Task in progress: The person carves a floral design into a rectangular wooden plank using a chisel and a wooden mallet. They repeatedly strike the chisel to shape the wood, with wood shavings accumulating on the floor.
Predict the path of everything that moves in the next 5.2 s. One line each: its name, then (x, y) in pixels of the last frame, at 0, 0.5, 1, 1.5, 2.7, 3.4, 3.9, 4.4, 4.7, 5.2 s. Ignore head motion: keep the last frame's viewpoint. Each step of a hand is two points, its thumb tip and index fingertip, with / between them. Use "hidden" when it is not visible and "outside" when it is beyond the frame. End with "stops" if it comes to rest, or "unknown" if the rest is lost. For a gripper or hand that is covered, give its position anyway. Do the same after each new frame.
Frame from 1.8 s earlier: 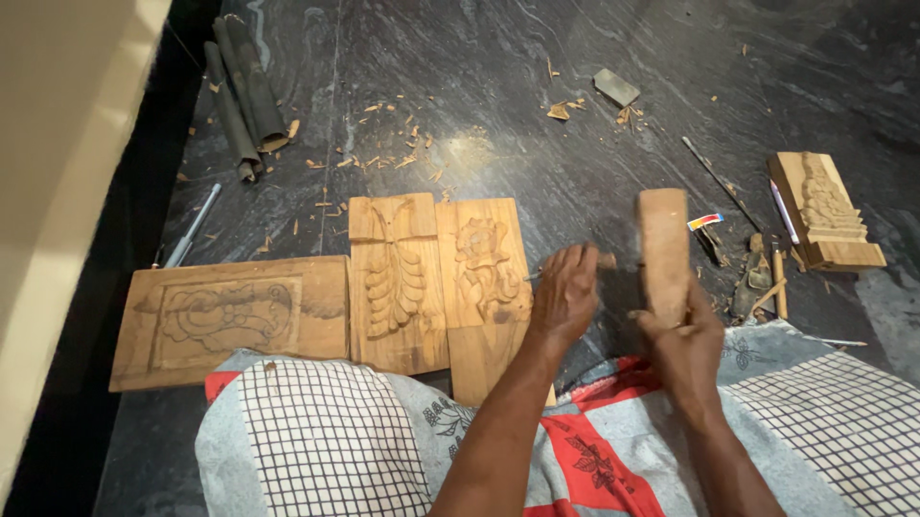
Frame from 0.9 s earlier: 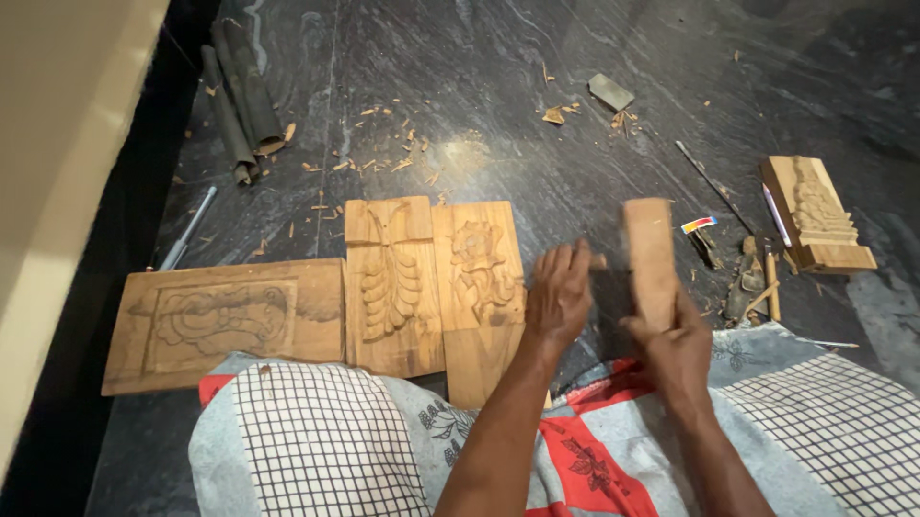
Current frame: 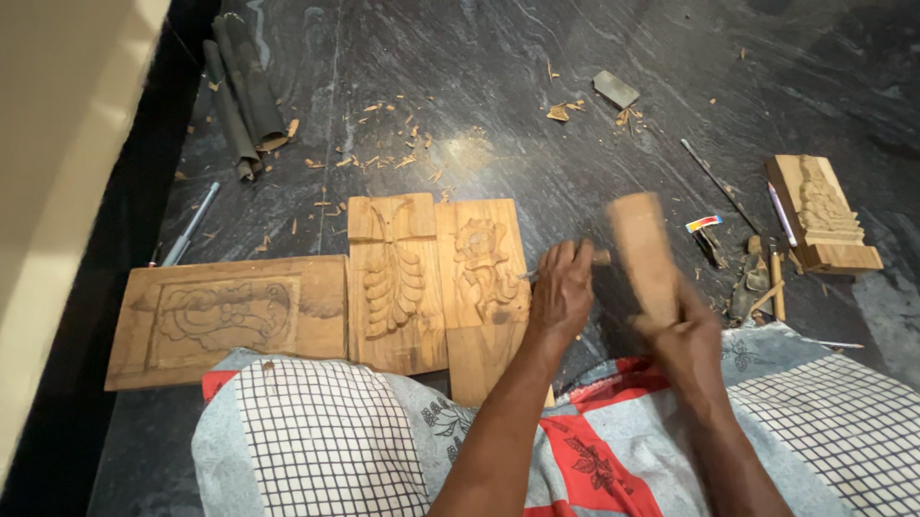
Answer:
wooden block mallet: (647, 264) (684, 271) (699, 273) (651, 286) (646, 286) (693, 295) (689, 295) (658, 299) (647, 301) (648, 303)
wooden-handled chisel: (572, 264) (576, 270) (578, 272) (577, 274) (574, 274) (584, 297) (580, 287) stops
left hand: (584, 269)/(589, 244) (591, 270)/(594, 255) (591, 275)/(595, 254) (593, 280)/(594, 272) (588, 274)/(589, 272) (597, 299)/(607, 268) (591, 295)/(599, 261) stops
right hand: (633, 318)/(662, 268) (655, 321)/(683, 280) (662, 324)/(696, 281) (633, 335)/(656, 292) (634, 340)/(659, 291) (657, 348)/(680, 311) (656, 346)/(679, 310) (643, 351)/(672, 305) (632, 352)/(662, 303) (630, 358)/(663, 300)

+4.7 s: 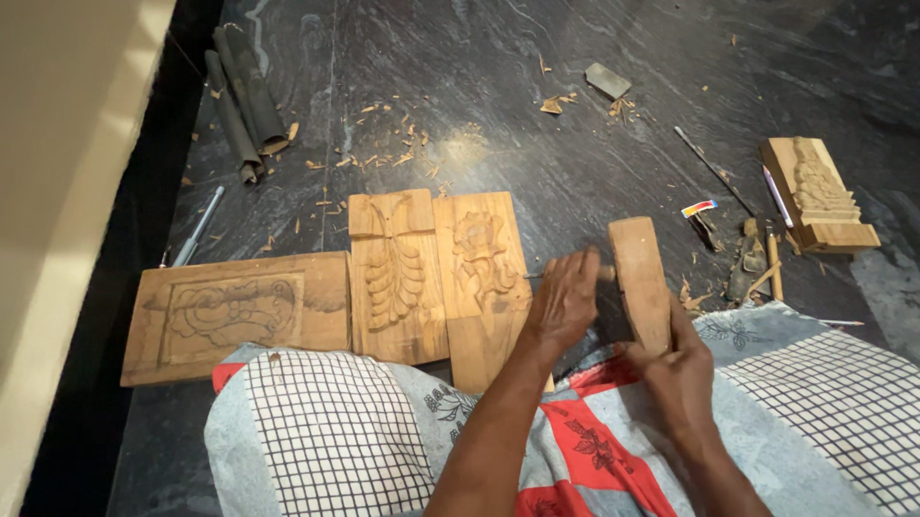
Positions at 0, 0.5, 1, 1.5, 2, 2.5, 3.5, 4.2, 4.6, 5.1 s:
wooden block mallet: (641, 290) (641, 291) (639, 293) (638, 294) (688, 289) (713, 294) (706, 297) (683, 301) (641, 311) (684, 307)
left hand: (584, 286)/(593, 250) (586, 287)/(593, 252) (587, 284)/(593, 258) (586, 283)/(589, 274) (599, 289)/(603, 264) (598, 288)/(598, 281) (597, 288)/(598, 281) (587, 289)/(593, 284) stops
right hand: (627, 341)/(656, 292) (625, 346)/(656, 288) (623, 343)/(653, 296) (621, 346)/(656, 296) (643, 339)/(678, 303) (667, 346)/(687, 335) (661, 348)/(691, 312) (632, 354)/(665, 313) (622, 356)/(657, 311) (632, 349)/(659, 317)

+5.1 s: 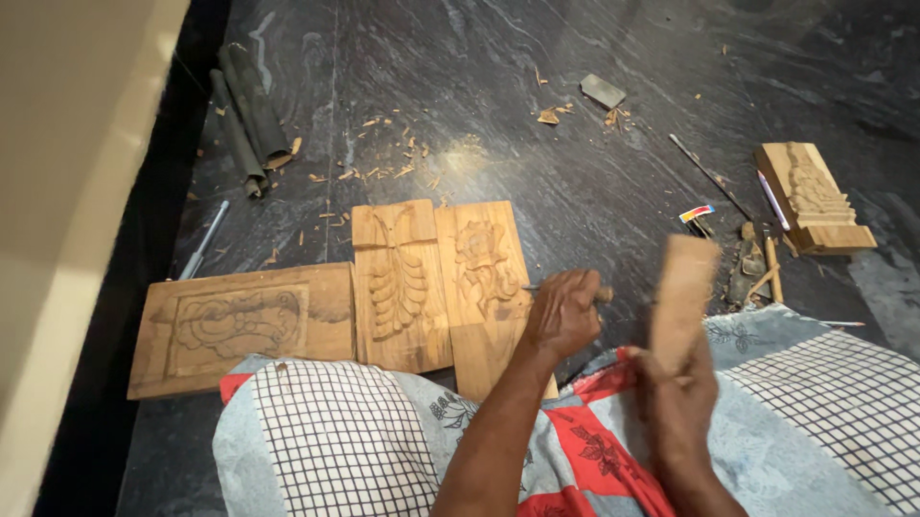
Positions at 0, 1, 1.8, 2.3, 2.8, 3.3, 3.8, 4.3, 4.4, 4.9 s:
wooden block mallet: (681, 309) (633, 328) (650, 333) (674, 317) (653, 314) (641, 321) (633, 317) (628, 318) (626, 318) (639, 309)
wooden-handled chisel: (574, 292) (571, 295) (576, 300) (572, 290) (569, 289) (493, 228) (450, 256) (455, 254) (460, 248) (478, 242)
left hand: (589, 299)/(594, 293) (580, 303)/(584, 297) (585, 313)/(595, 306) (580, 297)/(586, 289) (580, 296)/(586, 290) (508, 222)/(505, 213) (467, 264)/(464, 266) (485, 258)/(483, 256) (486, 258)/(484, 256) (499, 253)/(498, 256)
right hand: (631, 351)/(657, 320) (605, 374)/(630, 328) (624, 364)/(633, 347) (635, 359)/(657, 327) (612, 362)/(642, 316) (622, 347)/(626, 338) (615, 340)/(618, 332) (613, 338)/(614, 332) (611, 337)/(612, 332) (618, 333)/(622, 323)

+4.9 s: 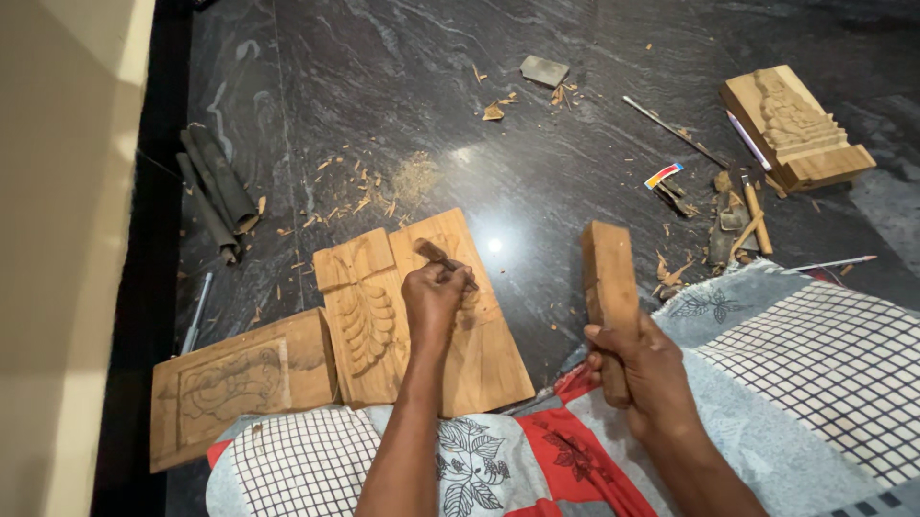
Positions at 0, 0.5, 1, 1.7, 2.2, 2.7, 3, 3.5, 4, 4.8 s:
wooden block mallet: (612, 299) (590, 190) (491, 156) (437, 210) (450, 244) (575, 217) (569, 219) (557, 225) (462, 226) (465, 234)
wooden-handled chisel: (443, 261) (452, 262) (453, 262) (464, 269) (471, 273) (423, 261) (448, 261) (450, 255) (461, 260) (470, 263)
left hand: (466, 267)/(468, 270) (475, 270)/(470, 271) (475, 270)/(470, 270) (481, 270)/(474, 273) (485, 270)/(479, 268) (447, 259)/(452, 257) (470, 265)/(468, 267) (472, 263)/(468, 266) (478, 265)/(470, 266) (483, 267)/(478, 267)
right hand: (592, 330)/(599, 316) (573, 275)/(618, 195) (523, 237)/(543, 150) (494, 249)/(452, 191) (505, 264)/(454, 227) (585, 287)/(613, 195) (582, 285)/(607, 199) (572, 290)/(591, 205) (517, 246)/(475, 192) (521, 251)/(471, 204)

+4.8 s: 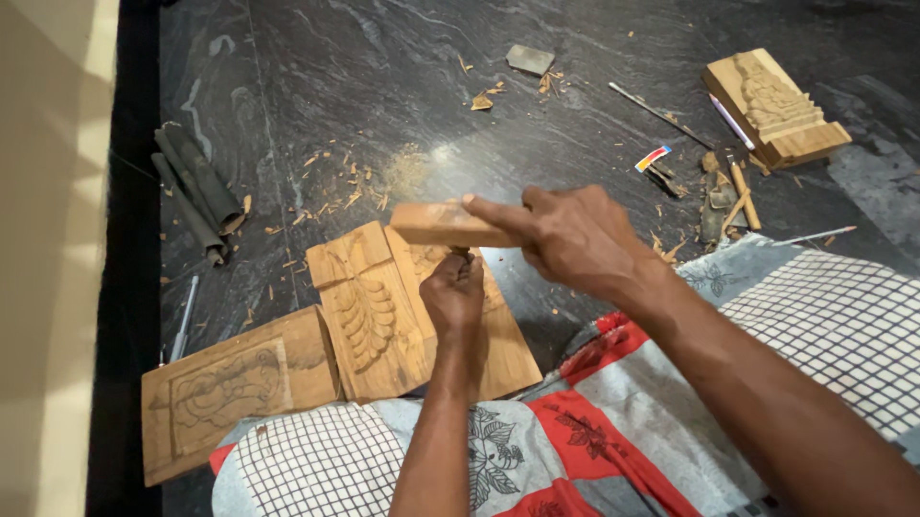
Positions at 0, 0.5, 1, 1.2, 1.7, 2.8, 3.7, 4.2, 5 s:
wooden block mallet: (463, 225) (516, 207) (505, 193) (500, 193) (489, 167) (539, 201) (529, 201) (468, 197) (628, 233)
wooden-handled chisel: (463, 257) (432, 252) (442, 246) (447, 244) (457, 245) (441, 246) (444, 245) (460, 244) (431, 256)
left hand: (476, 260)/(471, 260) (457, 253)/(459, 259) (465, 252)/(463, 257) (468, 252)/(464, 260) (476, 254)/(469, 265) (463, 249)/(461, 253) (466, 251)/(464, 265) (477, 250)/(471, 247) (460, 262)/(456, 257)
right hand: (518, 240)/(468, 194) (564, 256)/(537, 181) (552, 246)/(529, 170) (547, 246)/(525, 168) (538, 226)/(519, 142) (577, 257)/(569, 176) (569, 254)/(558, 177) (527, 223)/(482, 172) (632, 303)/(661, 221)

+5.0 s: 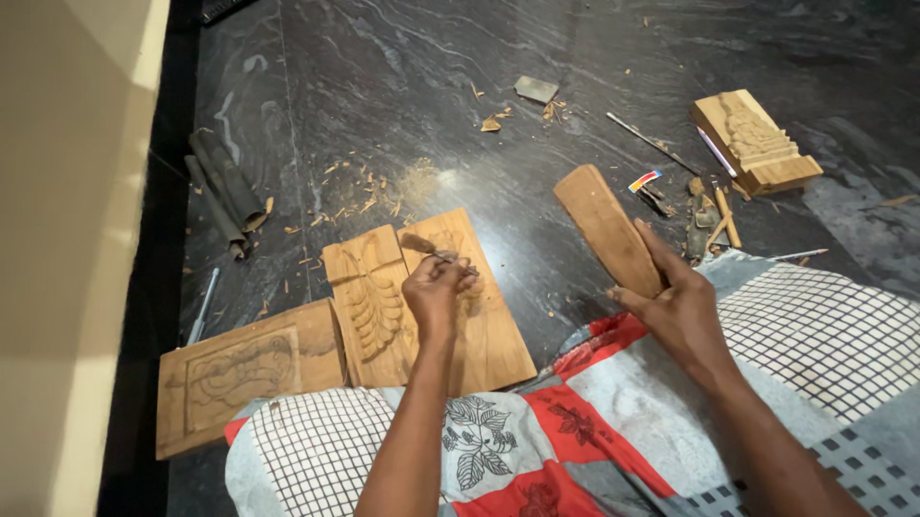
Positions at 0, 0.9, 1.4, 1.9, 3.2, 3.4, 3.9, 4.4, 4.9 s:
wooden block mallet: (611, 234) (583, 239) (578, 239) (570, 228) (608, 227) (627, 214) (665, 212) (648, 215) (634, 227)
wooden-handled chisel: (434, 253) (459, 247) (464, 248) (460, 249) (428, 242) (459, 242) (542, 270) (536, 270) (527, 263)
left hand: (460, 260)/(457, 256) (477, 261)/(477, 257) (480, 264)/(476, 261) (479, 263)/(476, 260) (446, 254)/(449, 242) (481, 254)/(467, 225) (561, 263)/(561, 239) (552, 276)/(560, 239) (543, 262)/(544, 234)
right hand: (613, 296)/(640, 225) (595, 300)/(613, 225) (590, 299)/(607, 221) (580, 291)/(600, 207) (619, 290)/(640, 213) (623, 276)/(653, 203) (643, 255)/(656, 215) (626, 260)/(645, 224) (617, 272)/(640, 221)

